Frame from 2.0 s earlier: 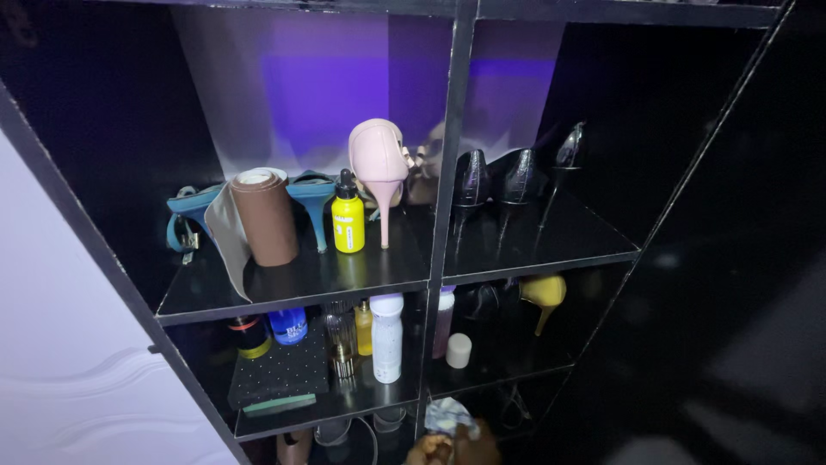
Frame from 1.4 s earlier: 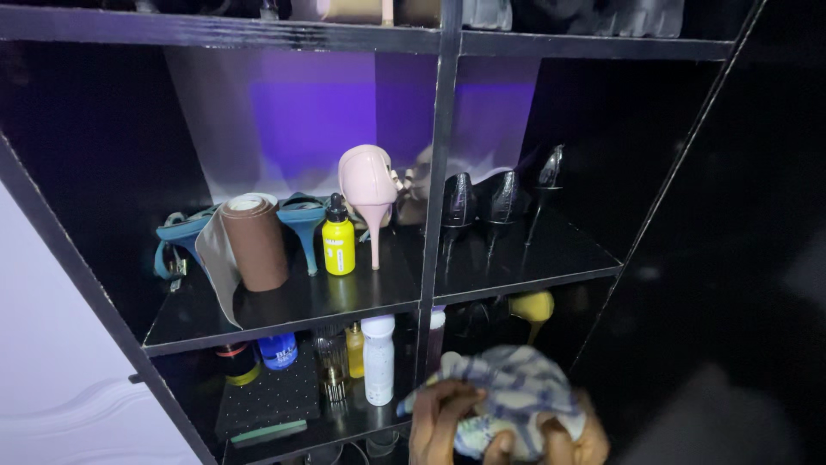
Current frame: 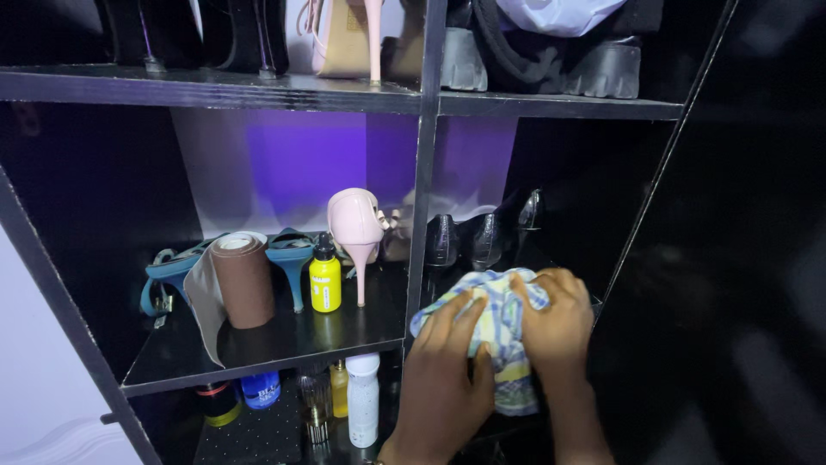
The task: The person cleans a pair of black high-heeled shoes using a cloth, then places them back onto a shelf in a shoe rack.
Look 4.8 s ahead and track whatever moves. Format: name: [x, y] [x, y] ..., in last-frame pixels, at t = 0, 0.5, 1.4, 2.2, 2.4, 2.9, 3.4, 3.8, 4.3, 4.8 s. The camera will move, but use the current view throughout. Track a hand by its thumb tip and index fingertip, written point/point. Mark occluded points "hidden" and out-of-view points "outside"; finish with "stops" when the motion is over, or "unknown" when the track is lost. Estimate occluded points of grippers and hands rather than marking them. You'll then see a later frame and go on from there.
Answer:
blue, white and yellow checked cloth: [496, 329] [516, 327] [492, 322] [521, 379] [525, 376] [515, 370] [496, 381] [498, 383] [507, 383] [589, 458]
left hand: [484, 352]/[479, 301] [513, 354]/[506, 305] [489, 358]/[493, 334] [514, 400]/[506, 376] [507, 400]/[504, 366] [509, 418]/[493, 380] [498, 407]/[483, 388] [497, 401]/[475, 389] [515, 405]/[499, 381] [513, 333]/[469, 288]
right hand: [513, 281]/[528, 282] [539, 277]/[533, 259] [499, 321]/[511, 300] [523, 402]/[550, 368] [513, 391]/[546, 364] [491, 386]/[525, 373] [470, 395]/[501, 369] [491, 387]/[523, 376] [520, 379]/[525, 371] [514, 296]/[546, 265]

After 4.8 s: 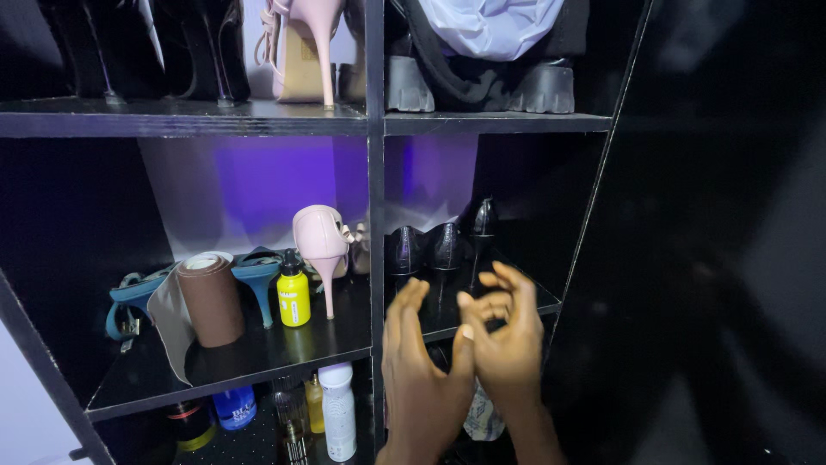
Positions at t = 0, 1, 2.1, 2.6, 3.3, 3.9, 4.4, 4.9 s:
black textured high-heeled shoe: [445, 249] [450, 248] [461, 254] stops
glossy black stiletto with cream insole: [481, 221] [481, 221] [481, 221] [481, 221] [481, 221] [494, 224] [523, 225] [526, 227]
left hand: [463, 330]/[424, 291] [444, 279]/[382, 247] [448, 295]/[388, 250] [447, 297]/[387, 251] [463, 324]/[396, 264] [487, 331]/[440, 269] [472, 310]/[441, 251] [431, 307]/[407, 244]
right hand: [468, 297]/[496, 267] [435, 271]/[465, 230] [441, 274]/[471, 244] [442, 276]/[469, 246] [495, 263]/[506, 237] [471, 248]/[516, 208] [494, 243]/[538, 209] [504, 261]/[555, 221]

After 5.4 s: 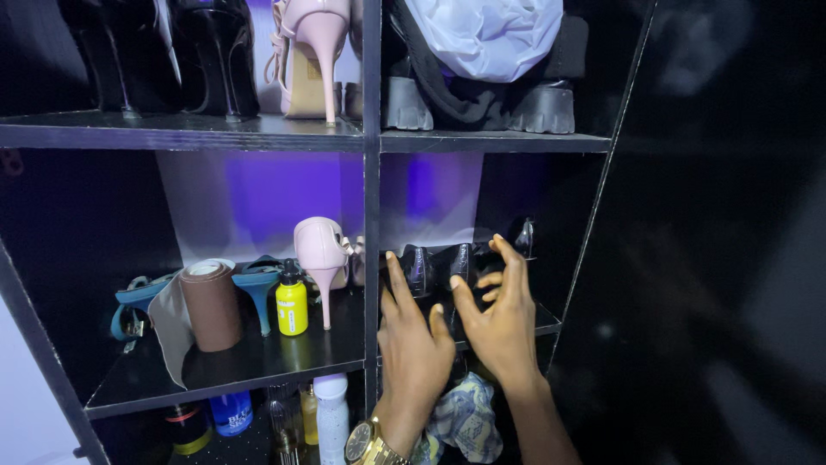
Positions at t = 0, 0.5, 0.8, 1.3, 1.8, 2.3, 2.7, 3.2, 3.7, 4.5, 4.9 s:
left hand: [435, 311]/[383, 254] [436, 292]/[390, 256] [432, 283]/[389, 251] [430, 264]/[387, 247] [426, 275]/[387, 250] [439, 297]/[385, 257] [457, 325]/[402, 278] [481, 348]/[437, 302] [522, 393]/[504, 346] outside outside
right hand: [458, 282]/[498, 239] [441, 285]/[466, 248] [440, 281]/[463, 249] [437, 276]/[461, 246] [449, 271]/[462, 249] [460, 284]/[483, 260] [471, 308]/[490, 279] [495, 336]/[514, 304] [538, 377]/[556, 340] outside outside

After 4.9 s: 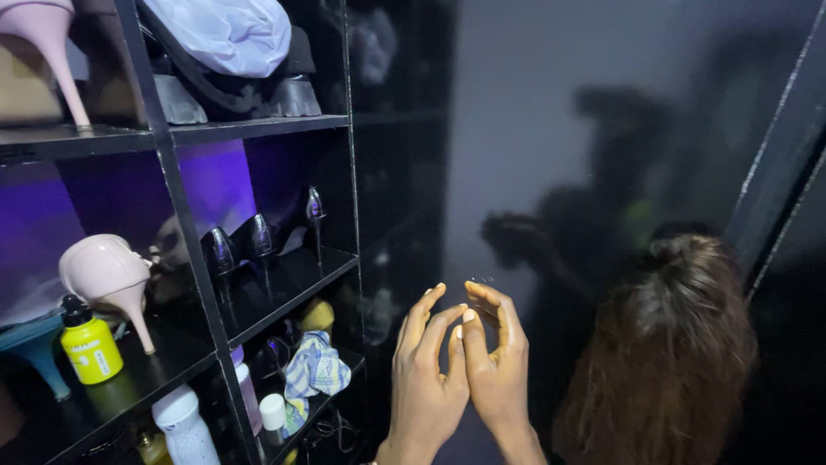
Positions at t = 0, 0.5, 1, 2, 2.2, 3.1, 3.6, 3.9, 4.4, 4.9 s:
glossy black stiletto with cream insole: [312, 207] [312, 207] [312, 207] [307, 205] [305, 205] [309, 207] [310, 207] [317, 207] [316, 214] [321, 233]
left hand: [458, 336]/[459, 310] [446, 357]/[444, 318] [371, 303]/[345, 258] [320, 264]/[300, 220] [319, 259]/[298, 217] [325, 260]/[294, 223] [326, 260]/[298, 227] [325, 259]/[302, 220] [320, 261]/[284, 215] [306, 243]/[284, 221]
right hand: [469, 316]/[469, 288] [456, 326]/[467, 294] [364, 274]/[409, 206] [299, 225]/[326, 186] [299, 221]/[325, 187] [294, 212]/[316, 198] [292, 212]/[320, 193] [299, 213]/[323, 200] [318, 222]/[336, 194] [320, 251]/[346, 212]

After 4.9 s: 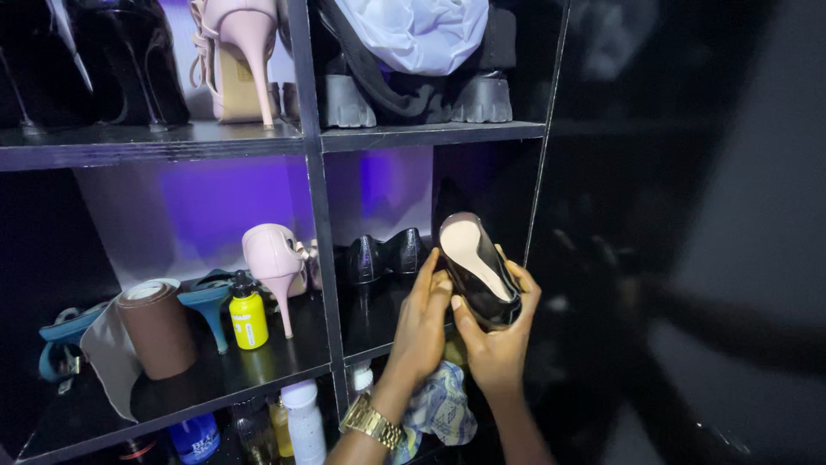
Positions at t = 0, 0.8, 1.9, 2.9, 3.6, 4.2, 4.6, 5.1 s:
glossy black stiletto with cream insole: [475, 265] [487, 291] [465, 399] hidden hidden hidden outside outside
left hand: [444, 285]/[432, 248] [485, 313]/[439, 275] [460, 439]/[408, 355] unknown
right hand: [456, 302]/[505, 261] [462, 330]/[527, 286] outside/[512, 375] unknown

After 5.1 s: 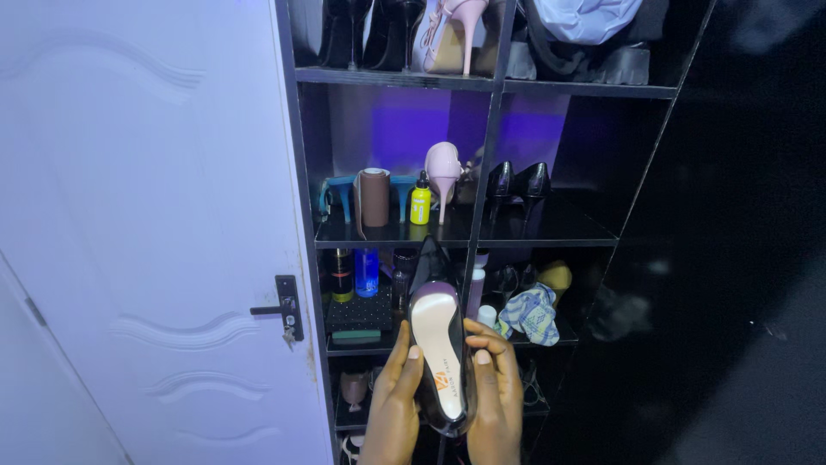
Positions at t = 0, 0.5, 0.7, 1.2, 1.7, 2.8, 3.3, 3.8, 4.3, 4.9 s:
glossy black stiletto with cream insole: [438, 340] [442, 347] [441, 350] [439, 350] [431, 357] [490, 390] [508, 372] [473, 363] [430, 366] [424, 410]
left hand: [413, 349]/[411, 327] [417, 354]/[415, 336] [419, 356]/[414, 338] [423, 361]/[411, 344] [420, 363]/[405, 352] [478, 405]/[459, 386] [497, 384]/[477, 371] [469, 375]/[447, 362] [422, 382]/[402, 370] [417, 430]/[406, 407]
right hand: [483, 350]/[465, 340] [485, 353]/[468, 344] [482, 353]/[467, 346] [475, 354]/[463, 344] [466, 360]/[456, 348] [523, 394]/[510, 384] [540, 377]/[528, 369] [506, 359]/[494, 352] [457, 354]/[448, 348] [442, 400]/[442, 393]

